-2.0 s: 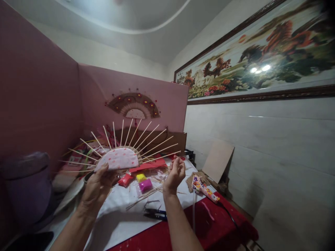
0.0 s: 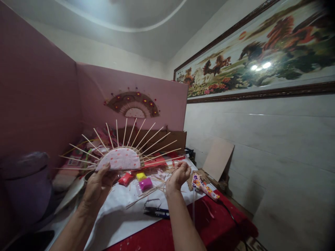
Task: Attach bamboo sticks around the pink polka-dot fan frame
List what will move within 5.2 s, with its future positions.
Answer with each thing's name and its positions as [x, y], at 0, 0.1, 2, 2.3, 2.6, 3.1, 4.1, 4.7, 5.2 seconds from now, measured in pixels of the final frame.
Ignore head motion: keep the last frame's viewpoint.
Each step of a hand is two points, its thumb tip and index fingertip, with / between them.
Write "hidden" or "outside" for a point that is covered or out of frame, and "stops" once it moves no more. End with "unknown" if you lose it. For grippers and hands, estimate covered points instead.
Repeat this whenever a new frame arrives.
pink polka-dot fan frame with bamboo sticks: [121, 158] [121, 158] [137, 166] [134, 163] [136, 163] [134, 170] [123, 175] [121, 172] [114, 173]
left hand: [112, 165]/[112, 160] [112, 165]/[112, 160] [128, 169]/[128, 166] [127, 170]/[125, 166] [128, 171]/[127, 167] [127, 173]/[126, 172] [117, 177]/[115, 179] [124, 179]/[123, 179] [118, 178]/[117, 178]
right hand: [185, 162]/[182, 165] [185, 161]/[183, 164] [137, 183]/[140, 180] [142, 169]/[143, 170] [147, 165]/[147, 168] [147, 170]/[146, 172] [152, 170]/[150, 173] [154, 168]/[152, 171] [149, 175]/[148, 177]

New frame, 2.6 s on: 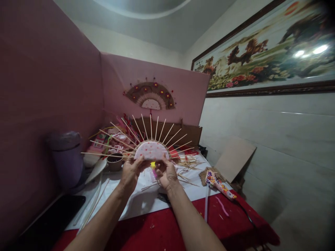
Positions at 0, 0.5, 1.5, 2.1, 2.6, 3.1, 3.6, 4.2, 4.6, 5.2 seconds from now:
pink polka-dot fan frame with bamboo sticks: [152, 150] [150, 157] [139, 160] [137, 157] [131, 157] [131, 157] [129, 157] stops
left hand: [145, 156]/[144, 153] [143, 159]/[142, 157] [133, 161]/[132, 162] [140, 164]/[138, 164] [135, 162]/[134, 162] [135, 161]/[135, 161] [152, 176]/[152, 167] [152, 169]/[154, 169] [152, 168]/[153, 169] [150, 164]/[151, 169]
right hand: [162, 154]/[162, 157] [161, 158]/[160, 160] [166, 159]/[164, 161] [167, 158]/[166, 160] [163, 164]/[161, 165] [159, 168]/[157, 168] [159, 169]/[155, 169] [158, 170]/[153, 170] [157, 169]/[154, 170] [152, 173]/[150, 170]

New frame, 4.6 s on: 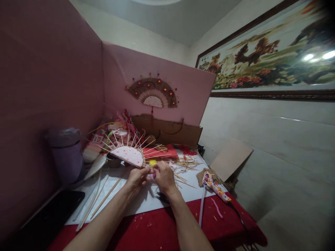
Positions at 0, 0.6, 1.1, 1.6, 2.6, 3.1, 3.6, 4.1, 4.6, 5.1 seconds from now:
right hand: [157, 169]/[153, 169] [151, 173]/[149, 170] [150, 174]/[148, 170] [153, 166]/[151, 167] [154, 164]/[152, 167] [155, 164]/[153, 167] [154, 169]/[152, 170] [154, 168]/[153, 170] [168, 167]/[168, 168] [186, 168]/[184, 166]

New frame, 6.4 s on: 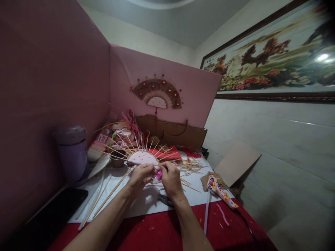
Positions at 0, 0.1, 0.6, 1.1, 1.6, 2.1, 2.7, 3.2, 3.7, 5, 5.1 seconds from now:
thin pink string: [158, 168] [159, 167] [157, 166] [159, 165] [157, 167] [161, 168] [158, 168] [157, 167] [158, 165] [154, 171] [153, 174]
left hand: [157, 165]/[157, 169] [157, 167]/[157, 169] [153, 162]/[150, 168] [149, 159]/[148, 166] [157, 163]/[155, 169] [163, 169]/[162, 172] [159, 164]/[158, 170] [158, 167]/[158, 172] [158, 166]/[157, 171] [154, 161]/[155, 166] [154, 161]/[154, 166]
right hand: [163, 166]/[159, 169] [164, 165]/[160, 168] [164, 165]/[162, 168] [172, 161]/[170, 163] [162, 167]/[159, 167] [165, 167]/[161, 166] [163, 168]/[159, 167] [159, 168]/[156, 169] [161, 165]/[157, 168] [154, 185]/[156, 191] [150, 209]/[151, 210]

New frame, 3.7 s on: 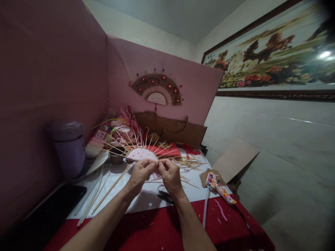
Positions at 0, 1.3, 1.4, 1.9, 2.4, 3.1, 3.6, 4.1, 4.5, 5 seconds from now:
thin pink string: [158, 162] [153, 168] [152, 171] [154, 167] [155, 164] [153, 160] [154, 159] [155, 169] stops
left hand: [157, 163]/[156, 168] [154, 158]/[154, 163] [153, 158]/[154, 163] [153, 157]/[154, 163] [156, 160]/[154, 166] [148, 154]/[146, 160] [147, 153]/[145, 160] [150, 156]/[148, 165] [154, 160]/[154, 167] [157, 161]/[156, 166]
right hand: [160, 162]/[157, 165] [153, 182]/[155, 188] [150, 206]/[150, 206] [140, 236]/[136, 237] [157, 164]/[154, 165] [162, 161]/[160, 165] [165, 159]/[163, 164] [165, 162]/[161, 159] [159, 165]/[155, 166] [160, 163]/[159, 165]

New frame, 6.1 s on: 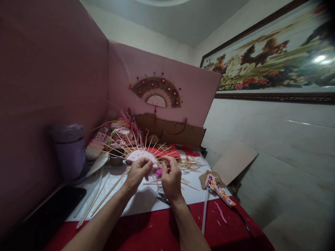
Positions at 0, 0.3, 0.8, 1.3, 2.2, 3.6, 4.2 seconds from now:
thin pink string: [157, 174] [155, 171] [153, 171] [153, 171] [154, 168] [146, 158] [156, 167]
left hand: [154, 161]/[152, 166] [155, 162]/[153, 169] [153, 164]/[152, 170] [153, 162]/[151, 168] [149, 157]/[147, 165] [125, 148]/[127, 155] [157, 167]/[154, 171]
right hand: [165, 162]/[162, 158] [158, 166]/[154, 167] [157, 166]/[153, 168] [156, 166]/[153, 169] [162, 178]/[156, 183] [170, 163]/[166, 165] [161, 168]/[156, 167]

